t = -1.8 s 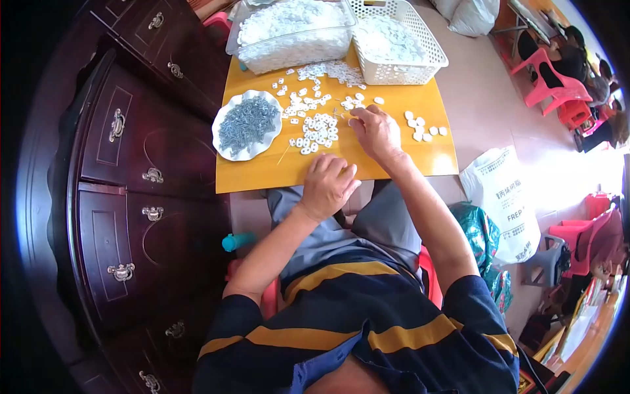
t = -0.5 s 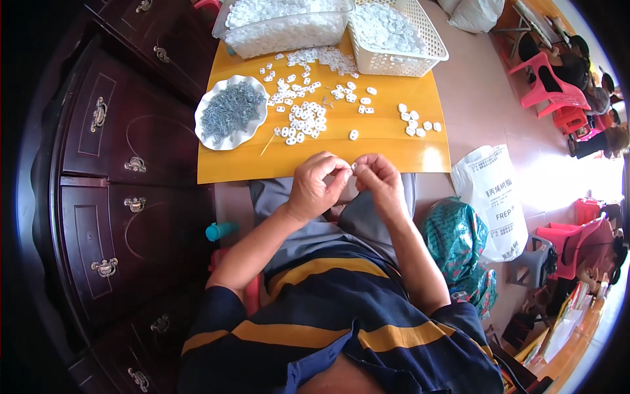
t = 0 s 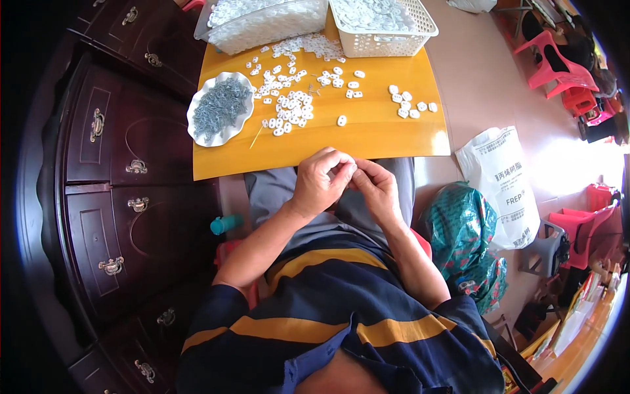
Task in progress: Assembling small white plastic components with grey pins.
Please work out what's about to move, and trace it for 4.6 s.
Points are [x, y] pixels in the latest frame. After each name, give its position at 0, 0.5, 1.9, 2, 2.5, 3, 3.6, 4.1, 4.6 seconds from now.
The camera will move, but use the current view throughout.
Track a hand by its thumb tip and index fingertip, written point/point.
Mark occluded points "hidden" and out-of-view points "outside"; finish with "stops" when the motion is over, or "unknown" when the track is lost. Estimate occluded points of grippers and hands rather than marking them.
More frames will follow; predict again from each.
white oval plastic cover: [342, 121] [342, 121] [342, 121] [342, 121] [342, 121] hidden hidden [336, 135] [349, 153]
left hand: [351, 166]/[348, 165] [346, 157]/[347, 154] [349, 161]/[348, 161] [350, 162]/[349, 162] [332, 131]/[337, 120] [336, 121]/[336, 114] [337, 130]/[334, 127] [336, 134]/[337, 127] [348, 153]/[350, 147]
right hand: [353, 170]/[346, 163] [364, 164]/[361, 160] [357, 167]/[356, 163] [356, 167]/[355, 164] [363, 163]/[362, 159] [365, 161]/[362, 159] [367, 160]/[364, 158] [365, 161]/[363, 160] [362, 163]/[361, 159]

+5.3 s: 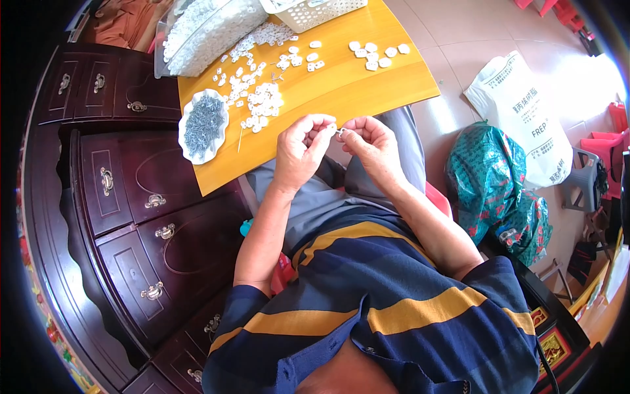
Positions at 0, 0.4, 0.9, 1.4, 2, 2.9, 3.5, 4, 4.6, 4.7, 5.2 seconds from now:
white oval plastic cover: [332, 126] [332, 126] [331, 126] [335, 128] [332, 125] [333, 126] [320, 110] stops
left hand: [329, 129]/[331, 123] [329, 129]/[331, 123] [329, 128]/[330, 123] [332, 130]/[334, 124] [330, 127]/[332, 121] [327, 127]/[330, 120] [316, 110]/[316, 103] [328, 138]/[332, 129] [328, 134]/[327, 133] stops

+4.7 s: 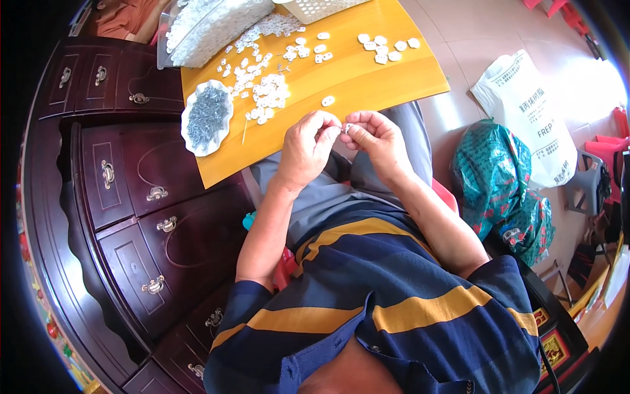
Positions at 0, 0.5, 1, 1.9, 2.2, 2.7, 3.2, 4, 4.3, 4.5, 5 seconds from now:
white oval plastic cover: [328, 100] [328, 100] [328, 100] [328, 100] [328, 100] hidden hidden [336, 124] [336, 124] [338, 125] [340, 129]
left hand: [336, 127]/[335, 126] [337, 126]/[336, 125] [337, 126]/[335, 127] [337, 128]/[336, 129] [336, 128]/[336, 127] [328, 102]/[322, 93] [328, 108]/[326, 102] [337, 128]/[338, 118] [336, 128]/[338, 118] [338, 129]/[340, 119] [340, 131]/[342, 122]

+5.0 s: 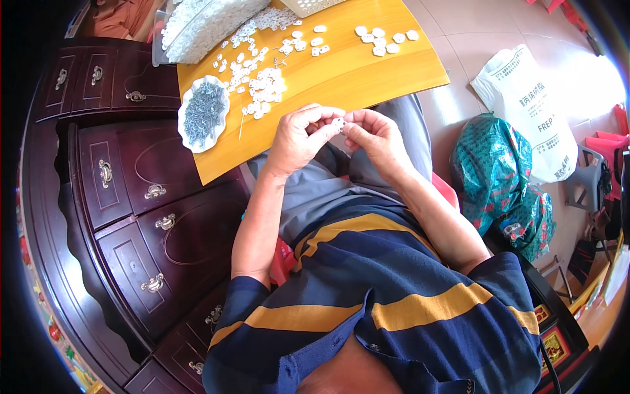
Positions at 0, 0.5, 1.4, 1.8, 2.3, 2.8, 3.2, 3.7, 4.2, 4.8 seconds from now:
white plastic shell with holes: [342, 124] [341, 124] [340, 125] [342, 123] [364, 108] [391, 78] [392, 61] [390, 61] stops
white oval plastic cover: [338, 123] [340, 123] [339, 125] [341, 123] [363, 108] [391, 78] [393, 61] [390, 61] stops
left hand: [338, 125]/[340, 116] [347, 134]/[344, 105] [344, 129]/[346, 115] [347, 126]/[349, 115] [327, 97]/[304, 72] [311, 78]/[290, 65] [309, 98]/[289, 75] [318, 87]/[312, 62] [327, 80]/[323, 60] [331, 83]/[326, 66]
right hand: [345, 124]/[341, 121] [348, 121]/[342, 124] [350, 120]/[344, 124] [353, 118]/[346, 122] [373, 103]/[363, 110] [396, 72]/[399, 81] [403, 54]/[408, 58] [347, 52]/[347, 47] [333, 49]/[332, 46] [330, 49]/[331, 45]

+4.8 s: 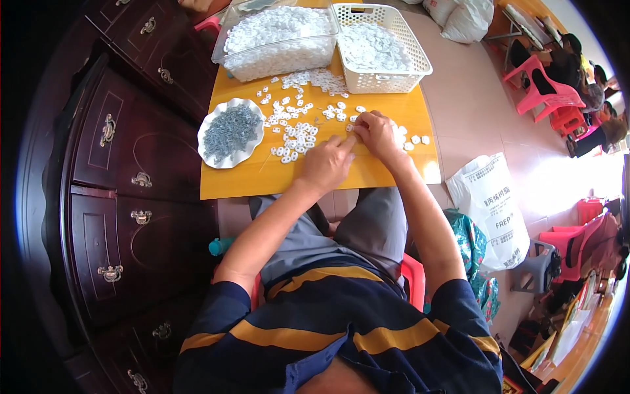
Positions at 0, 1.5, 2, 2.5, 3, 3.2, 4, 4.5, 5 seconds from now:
white plastic shell with holes: hidden hidden hidden [357, 194] [364, 186] [363, 186] [362, 186] [372, 178] [375, 178]
small grey metal pin: hidden hidden hidden hidden [357, 187] [358, 185] [359, 184] [366, 176] [369, 176]
left hand: [351, 157]/[353, 141] [339, 150]/[337, 151] [360, 179]/[359, 179] [352, 184]/[352, 185] [352, 181]/[351, 183] [352, 182]/[352, 184] [354, 182]/[354, 184] [342, 161]/[343, 152] [349, 118]/[346, 112]
right hand: [357, 127]/[359, 124] [376, 179]/[369, 180] [365, 184]/[358, 190] [360, 188]/[353, 193] [367, 182]/[362, 188] [367, 183]/[362, 188] [363, 185]/[362, 186] [374, 179]/[372, 180] [378, 177]/[376, 178]

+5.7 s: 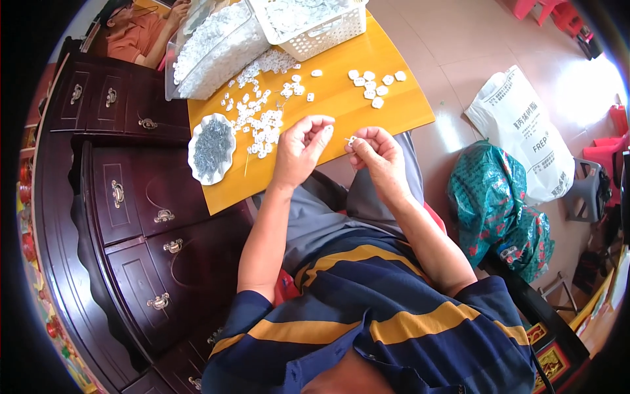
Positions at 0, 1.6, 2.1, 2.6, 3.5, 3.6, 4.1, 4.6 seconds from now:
white oval plastic cover: hidden [333, 147] [333, 148] [338, 150] [343, 151] stops
left hand: [328, 130]/[329, 121] [333, 149]/[334, 140] [333, 151]/[334, 140] [338, 153]/[341, 143] [348, 156]/[345, 140] [348, 157]/[346, 141] [348, 155]/[348, 141] [351, 152]/[351, 139]
right hand: [357, 140]/[355, 137] [348, 147]/[345, 144] [348, 148]/[345, 145] [347, 149]/[344, 147] [357, 141]/[348, 146] stops

